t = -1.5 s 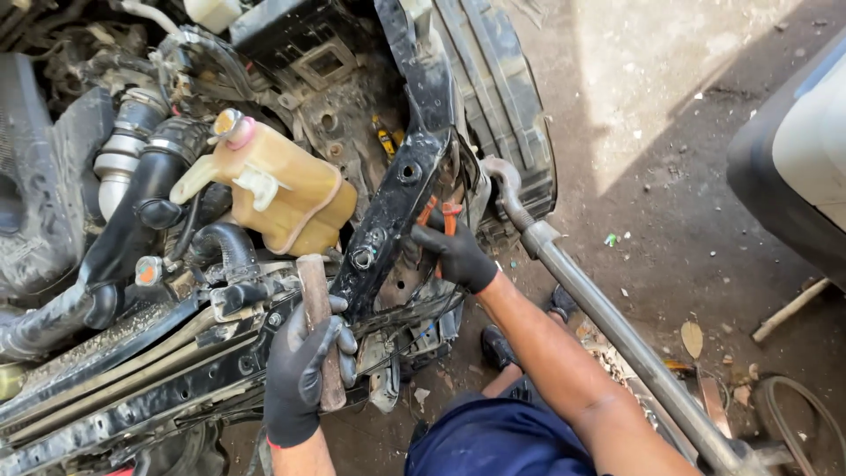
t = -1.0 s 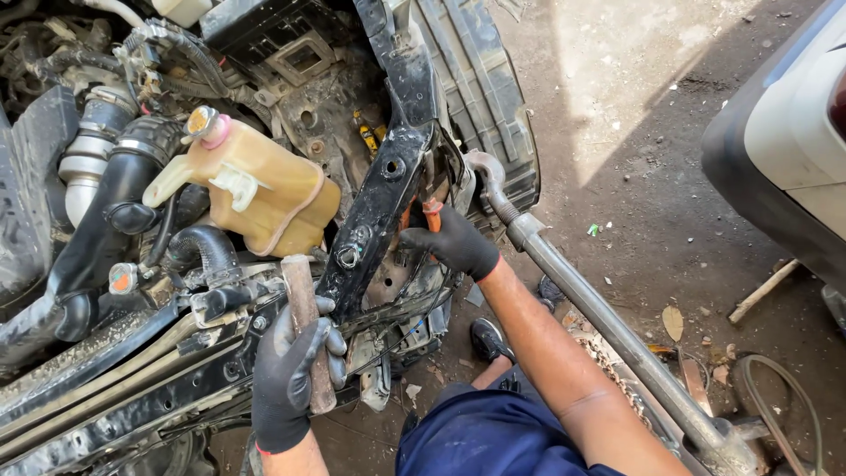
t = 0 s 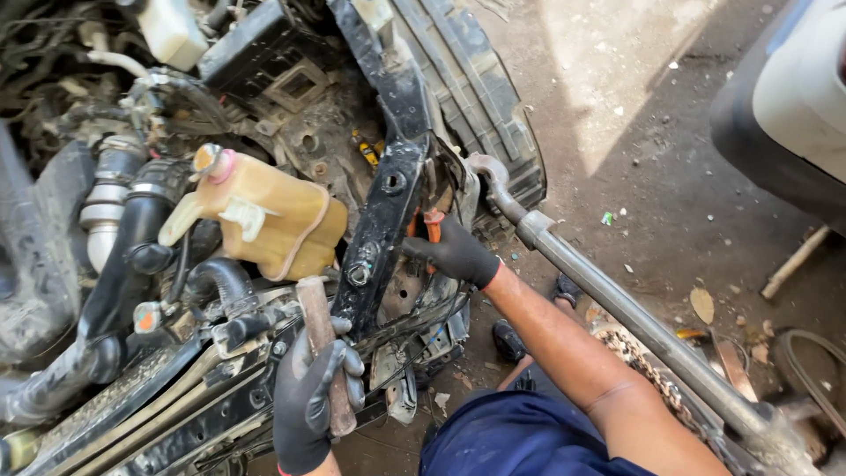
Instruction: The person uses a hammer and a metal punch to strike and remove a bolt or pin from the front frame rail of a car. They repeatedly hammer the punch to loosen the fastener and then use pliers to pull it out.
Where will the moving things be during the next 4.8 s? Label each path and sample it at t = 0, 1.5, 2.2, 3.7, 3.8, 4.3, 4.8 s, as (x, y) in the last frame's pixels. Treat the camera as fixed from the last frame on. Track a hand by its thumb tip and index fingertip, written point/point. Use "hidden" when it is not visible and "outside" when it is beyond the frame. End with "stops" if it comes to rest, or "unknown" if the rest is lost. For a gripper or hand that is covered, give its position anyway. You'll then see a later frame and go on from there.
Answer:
orange-handled pliers: (428, 218) (429, 220) (429, 222) (444, 225) (442, 227) (431, 265) (457, 303)
right hand: (408, 244)/(414, 240) (408, 248)/(403, 243) (419, 252)/(410, 259) (424, 255)/(425, 258) (414, 253)/(415, 253) (419, 297)/(411, 265) (451, 336)/(456, 325)

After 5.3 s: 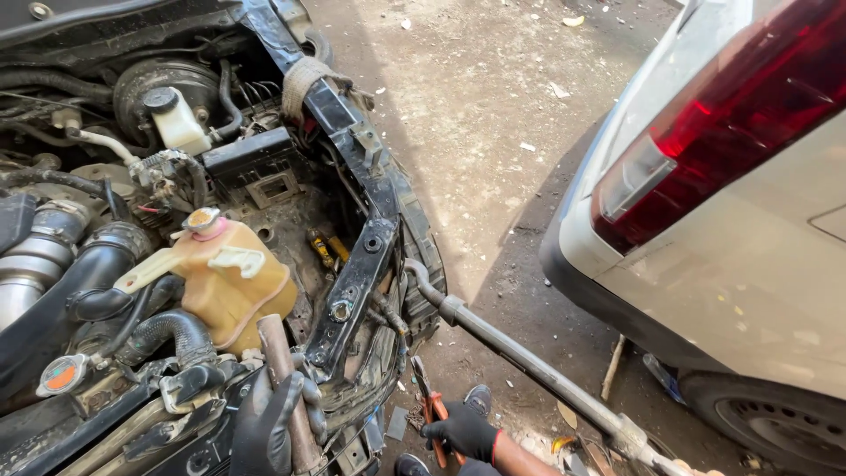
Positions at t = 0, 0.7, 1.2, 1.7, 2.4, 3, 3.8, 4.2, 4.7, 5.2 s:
rusty cylindrical metal punch: (288, 393) (282, 394) (280, 368) (285, 362) (290, 361) (295, 364) stops
orange-handled pliers: (432, 403) (506, 245) (416, 355) (393, 347) (382, 342) (390, 344) (382, 357) stops
left hand: (293, 372)/(301, 358) (283, 374)/(293, 364) (280, 359)/(299, 341) (287, 347)/(306, 333) (291, 350)/(308, 335) (296, 353)/(314, 338) stops
right hand: (428, 430)/(432, 430) (488, 265)/(467, 239) (405, 377)/(410, 382) (386, 378)/(385, 376) (372, 361)/(375, 345) (378, 364)/(382, 352) (372, 375)/(359, 346) (374, 362)/(361, 337) (375, 370)/(361, 347) (373, 361)/(366, 345)

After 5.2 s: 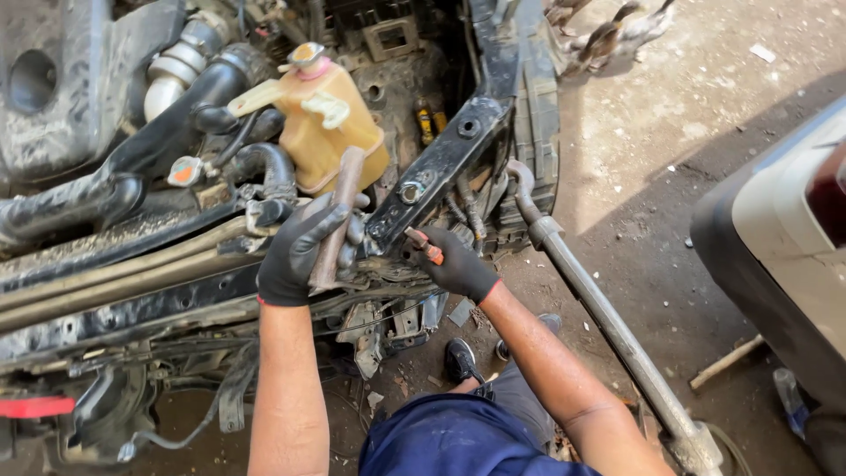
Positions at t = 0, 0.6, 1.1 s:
orange-handled pliers: (428, 249) (476, 274) (482, 265)
right hand: (414, 253)/(414, 237) (464, 281)/(470, 285) (468, 280)/(469, 278)

